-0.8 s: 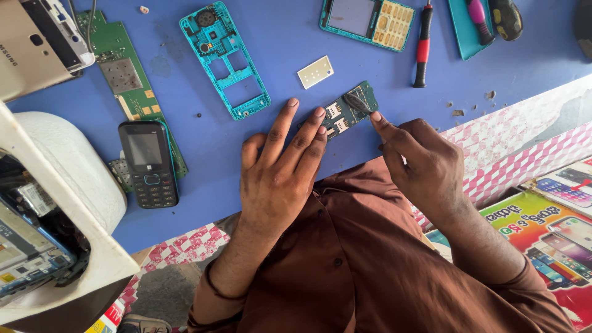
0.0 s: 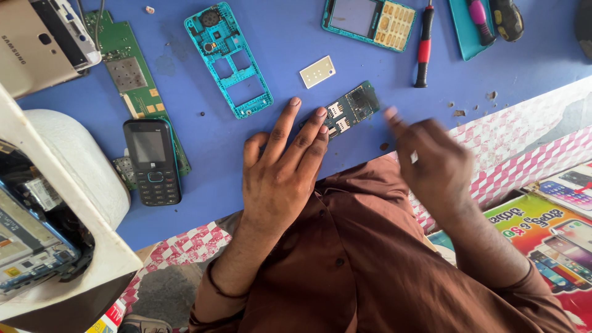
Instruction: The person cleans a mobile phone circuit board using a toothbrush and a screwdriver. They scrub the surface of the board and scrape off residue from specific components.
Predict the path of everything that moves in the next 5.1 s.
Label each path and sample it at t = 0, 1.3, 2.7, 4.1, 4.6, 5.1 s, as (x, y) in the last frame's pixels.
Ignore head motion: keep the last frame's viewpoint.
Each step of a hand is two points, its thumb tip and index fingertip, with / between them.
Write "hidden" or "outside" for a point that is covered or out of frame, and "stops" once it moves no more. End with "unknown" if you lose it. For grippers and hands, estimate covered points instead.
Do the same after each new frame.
dark toothbrush: (381, 108) (384, 109) (367, 110) (379, 119) (381, 115) (376, 120)
right hand: (401, 134)/(388, 114) (409, 137)/(396, 118) (398, 138)/(385, 118) (409, 142)/(396, 127) (407, 146)/(394, 126) (405, 154)/(390, 127)

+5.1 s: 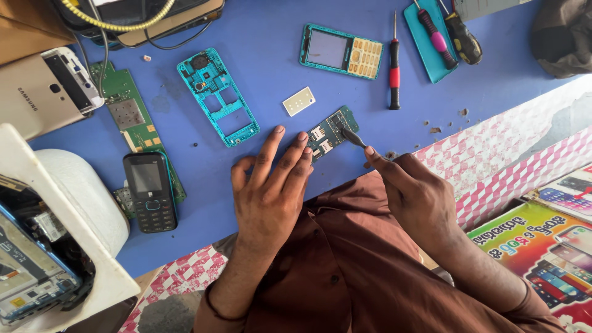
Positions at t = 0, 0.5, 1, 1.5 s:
dark toothbrush: (357, 141) (357, 144) (357, 124) (354, 119)
right hand: (387, 170)/(370, 146) (388, 168)/(370, 148) (388, 159)/(370, 137) (381, 153)/(365, 133)

